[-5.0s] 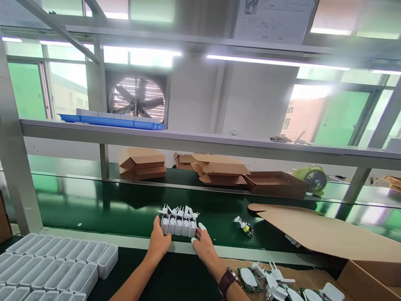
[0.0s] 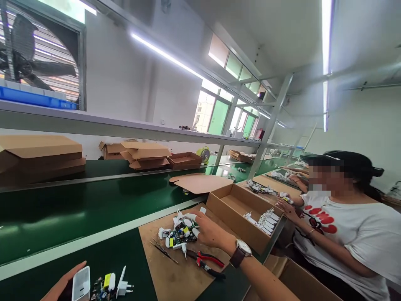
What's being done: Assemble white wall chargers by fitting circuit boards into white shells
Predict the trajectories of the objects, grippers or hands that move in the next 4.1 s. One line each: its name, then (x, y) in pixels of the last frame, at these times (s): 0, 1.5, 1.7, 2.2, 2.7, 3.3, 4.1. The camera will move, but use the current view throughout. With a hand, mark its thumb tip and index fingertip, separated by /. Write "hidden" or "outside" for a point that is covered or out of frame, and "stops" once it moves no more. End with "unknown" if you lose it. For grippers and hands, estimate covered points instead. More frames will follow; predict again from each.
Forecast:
white charger shell: hidden hidden hidden (86, 266) (82, 267) (79, 276) (80, 277)
circuit board with plug: (108, 286) (108, 286) (108, 286) (112, 264) (112, 257) (95, 262) (93, 264)
right hand: (191, 232)/(186, 222) (177, 218)/(171, 206) (139, 256)/(130, 233) (123, 273)/(106, 254) (123, 262)/(107, 244) (117, 259)/(100, 249) (114, 263)/(100, 248)

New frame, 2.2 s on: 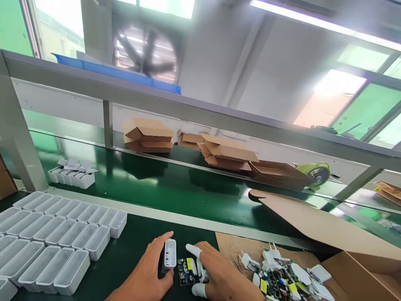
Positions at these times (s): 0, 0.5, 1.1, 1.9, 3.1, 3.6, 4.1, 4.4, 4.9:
white charger shell: (170, 255) (167, 254) (167, 264) (168, 267) (179, 276) (180, 275) (180, 273) (181, 275) (178, 273)
circuit board with plug: (189, 270) (192, 266) (186, 270) (183, 269) (187, 281) (170, 263) (176, 267) (177, 271) (170, 262)
left hand: (167, 272)/(172, 234) (170, 269)/(168, 231) (166, 272)/(168, 238) (165, 272)/(170, 243) (170, 287)/(176, 248) (172, 269)/(173, 247) (175, 279)/(169, 237) (177, 292)/(182, 257) (168, 269)/(172, 255)
right hand: (200, 292)/(184, 254) (202, 280)/(190, 249) (206, 284)/(194, 262) (200, 282)/(192, 258) (189, 292)/(190, 260) (185, 290)/(173, 274) (190, 285)/(179, 280) (191, 292)/(179, 286) (188, 293)/(174, 282)

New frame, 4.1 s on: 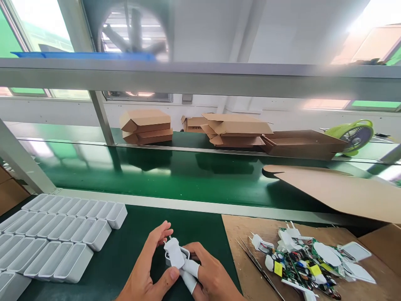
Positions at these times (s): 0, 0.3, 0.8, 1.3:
circuit board with plug: (175, 253) (176, 257) (169, 248) (185, 233)
left hand: (172, 265)/(165, 224) (176, 278)/(177, 244) (165, 255)/(168, 242) (179, 281)/(163, 232)
right hand: (192, 271)/(177, 266) (194, 277)/(179, 271) (190, 278)/(174, 267) (180, 262)/(174, 246)

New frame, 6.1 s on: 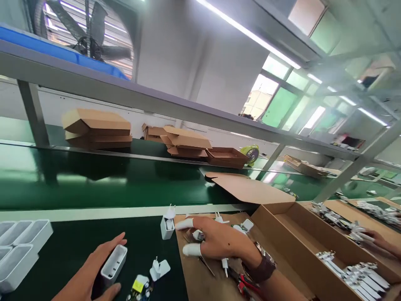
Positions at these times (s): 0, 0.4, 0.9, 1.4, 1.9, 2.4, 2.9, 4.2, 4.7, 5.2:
white charger shell: (113, 265) (111, 252) (111, 253) (119, 254) (120, 256) (121, 257) (120, 257) (127, 259) (131, 261) (132, 259)
circuit board with plug: (143, 285) (135, 270) (134, 270) (137, 254) (134, 255) (133, 254) (132, 253) (124, 248) (115, 269) (117, 267)
left hand: (112, 272)/(120, 234) (113, 258)/(114, 227) (109, 265)/(111, 224) (113, 265)/(120, 231) (118, 264)/(123, 236) (116, 268)/(125, 237) (116, 269)/(125, 236) (124, 264)/(115, 227) (123, 268)/(127, 257) (121, 266)/(122, 263)
right hand: (187, 254)/(176, 234) (143, 291)/(131, 256) (149, 277)/(134, 257) (153, 263)/(143, 246) (154, 266)/(141, 247) (152, 264)/(140, 245) (148, 260)/(140, 240) (136, 266)/(121, 263) (138, 269)/(124, 259) (136, 269)/(128, 256)

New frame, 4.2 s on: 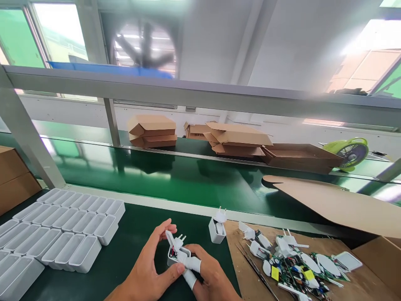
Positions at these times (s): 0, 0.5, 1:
circuit board with plug: (176, 246) (169, 264) (170, 263)
left hand: (176, 262)/(168, 224) (176, 266)/(179, 256) (174, 264)/(175, 261)
right hand: (188, 269)/(174, 261) (189, 273)/(176, 258) (188, 272)/(180, 255)

